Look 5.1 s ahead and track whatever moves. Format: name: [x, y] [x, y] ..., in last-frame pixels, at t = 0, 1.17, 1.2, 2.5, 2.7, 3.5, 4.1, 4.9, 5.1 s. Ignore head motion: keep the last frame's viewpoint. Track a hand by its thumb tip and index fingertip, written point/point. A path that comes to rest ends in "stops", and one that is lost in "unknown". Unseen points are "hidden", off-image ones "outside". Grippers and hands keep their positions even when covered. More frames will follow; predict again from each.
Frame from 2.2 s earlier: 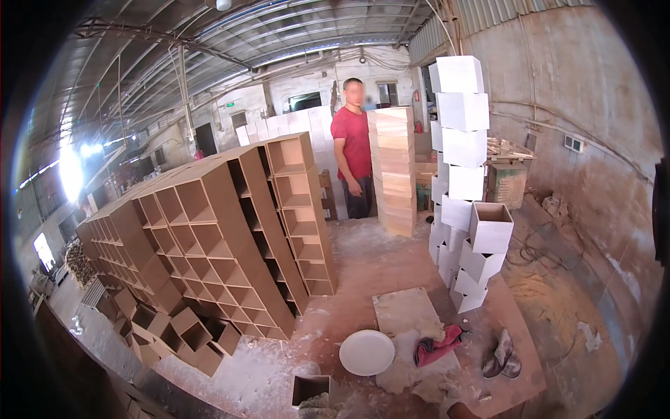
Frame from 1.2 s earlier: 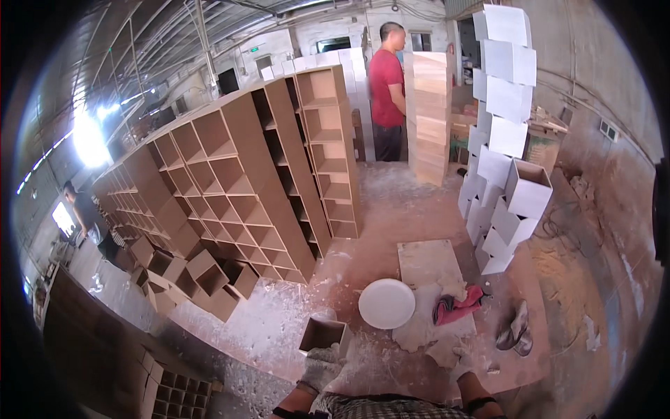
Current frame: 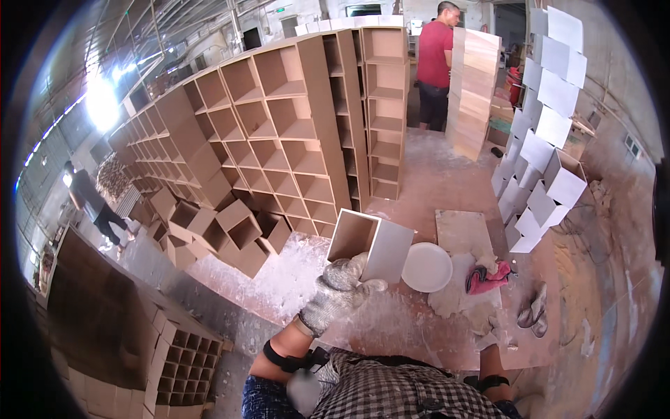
white-painted open wooden box: [370, 247] [374, 254] [372, 256] [318, 260] [332, 250] [383, 257] [371, 266] [371, 249] [434, 183]
small paint-stained rag: [479, 317] [487, 252] [484, 252] [402, 303] [412, 303] [455, 237] hidden hidden [478, 331]
left hand: [381, 282]/[379, 259] [329, 265]/[348, 245] [322, 265]/[342, 245] [254, 271]/[284, 258] [272, 256]/[302, 245] [332, 275]/[354, 253] [341, 299]/[346, 272] [362, 308]/[356, 287] [460, 230]/[436, 201]
right hand: [489, 319]/[485, 309] [480, 264]/[491, 243] [477, 267]/[488, 245] [396, 306]/[396, 294] [409, 307]/[410, 292] [450, 259]/[456, 234] [452, 315]/[448, 305] [452, 332]/[446, 323] [472, 331]/[467, 321]

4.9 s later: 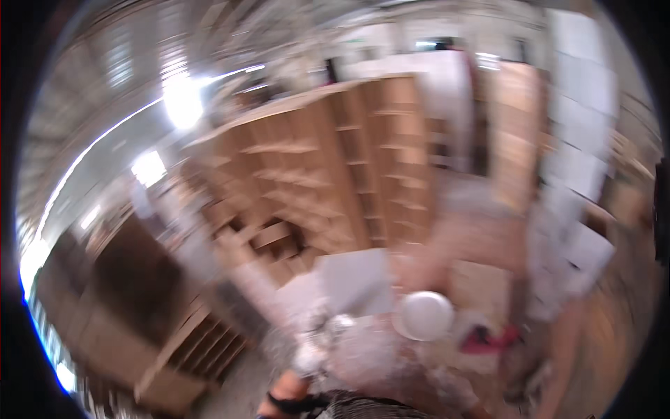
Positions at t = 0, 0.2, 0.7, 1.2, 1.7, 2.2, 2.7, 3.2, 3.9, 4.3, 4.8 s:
white-painted open wooden box: [354, 283] [398, 234] [606, 178] [603, 195] [606, 204] [605, 203] stops
small paint-stained rag: hidden [465, 390] [476, 407] [474, 407] [477, 407] [473, 405] [475, 404] [508, 366] [494, 374] stops
left hand: [325, 327]/[325, 309] [400, 282]/[388, 251] [604, 216]/[602, 184] [613, 212]/[604, 188] [621, 215]/[610, 187] [621, 210]/[611, 187] [485, 329]/[499, 323] [368, 390]/[375, 382] [338, 337]/[345, 325] [343, 231]/[344, 211] [309, 158]/[295, 140]
right hand: [437, 383]/[434, 372] [455, 388]/[455, 376] [474, 407]/[481, 393] [473, 407]/[482, 393] [475, 409]/[483, 394] [471, 407]/[481, 393] [476, 405]/[485, 392] [496, 372]/[514, 356] [455, 381]/[473, 368] [453, 383]/[465, 373] [452, 395]/[471, 387]

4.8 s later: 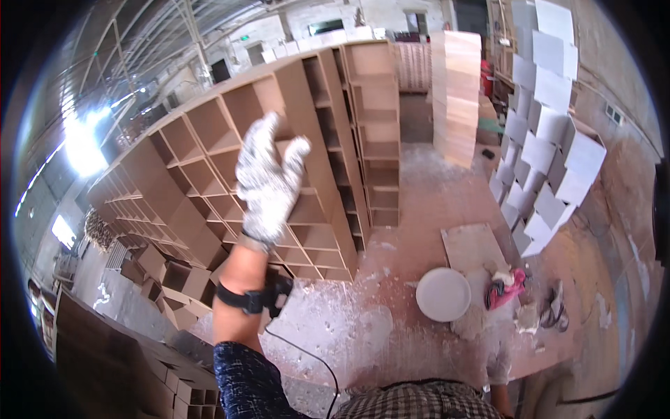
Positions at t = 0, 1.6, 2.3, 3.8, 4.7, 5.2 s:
brown open wooden box: [266, 103] [421, 359] [404, 380] stops
large beige paint-soaked rag: [468, 324] [471, 324] [423, 373] [436, 362] [425, 373] [405, 406]
left hand: [305, 142]/[277, 117] [408, 375]/[402, 360] [389, 391]/[401, 377] [391, 393]/[402, 382] [386, 391]/[397, 380] [381, 387]/[393, 378]
right hand: [490, 355]/[501, 341] [472, 327]/[476, 318] [433, 383]/[424, 375] [428, 360]/[425, 361] [424, 369]/[421, 364] [411, 410]/[408, 410]

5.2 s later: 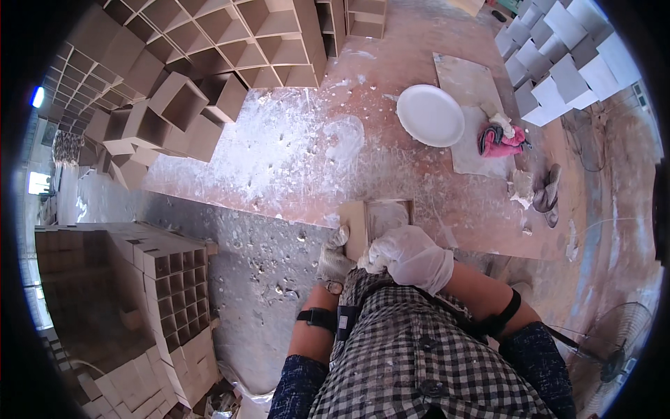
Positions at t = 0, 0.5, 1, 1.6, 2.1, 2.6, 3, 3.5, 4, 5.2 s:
brown open wooden box: [374, 228] [375, 224] [379, 221] [379, 221] [374, 218] [377, 216] [379, 215] [387, 218] stops
large beige paint-soaked rag: [375, 257] [386, 208] [406, 248] [384, 246] [376, 217] [410, 218] [407, 205] [410, 245] [433, 231] [448, 206]
left hand: [343, 228]/[357, 218] [345, 222]/[355, 214] [346, 217]/[354, 212] [345, 213]/[355, 208] [344, 208]/[353, 204] [349, 204]/[358, 200] [347, 204]/[357, 200] [357, 205]/[365, 201] [351, 201]/[361, 199] [354, 210]/[365, 204]
right hand: [382, 263]/[377, 263] [386, 223]/[387, 222] [403, 253]/[405, 249] [380, 250]/[380, 247] [374, 230]/[371, 232] [408, 232]/[409, 226] [408, 217]/[405, 214] [411, 246]/[413, 246] [427, 230]/[421, 222] [448, 222]/[444, 208]

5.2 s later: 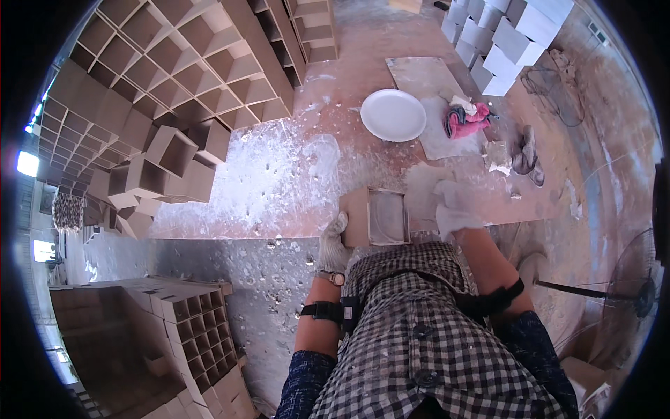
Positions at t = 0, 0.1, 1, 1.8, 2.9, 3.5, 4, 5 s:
brown open wooden box: [374, 217] [374, 217] [361, 224] [371, 199] [370, 197] [358, 206] [364, 202] [361, 207]
large beige paint-soaked rag: [427, 190] [428, 197] [380, 198] [430, 177] [389, 206] [372, 172] [392, 210] [397, 180]
left hand: [343, 213]/[353, 208] [344, 216]/[353, 209] [345, 221]/[352, 213] [343, 198]/[348, 189] [358, 205]/[354, 196] [339, 202]/[346, 193] [337, 202]/[347, 195] [329, 209]/[336, 201]
right hand: [430, 204]/[424, 192] [423, 213]/[416, 201] [381, 197]/[374, 196] [425, 165]/[423, 171] [386, 234]/[378, 223] [368, 183]/[359, 166] [396, 244]/[385, 230] [391, 199]/[378, 183]

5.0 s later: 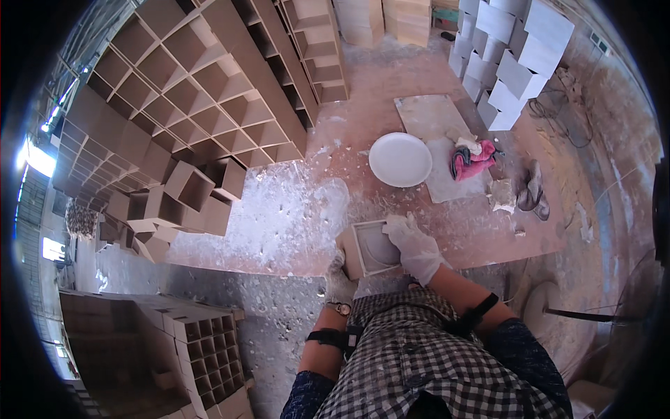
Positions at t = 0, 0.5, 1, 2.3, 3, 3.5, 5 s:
large beige paint-soaked rag: [401, 225] [404, 225] [407, 273] [397, 250] [423, 226] [435, 223] [434, 226]
left hand: [337, 251]/[345, 243] [335, 252]/[344, 245] [338, 251]/[346, 243] [347, 247]/[357, 237] [354, 274]/[349, 262] [335, 248]/[344, 241] [343, 249]/[351, 241]
right hand: [396, 243]/[383, 228] [410, 237]/[399, 227] [414, 288]/[399, 273] [393, 263]/[389, 252] [428, 242]/[433, 218] [434, 243]/[431, 238] [440, 238]/[432, 207]

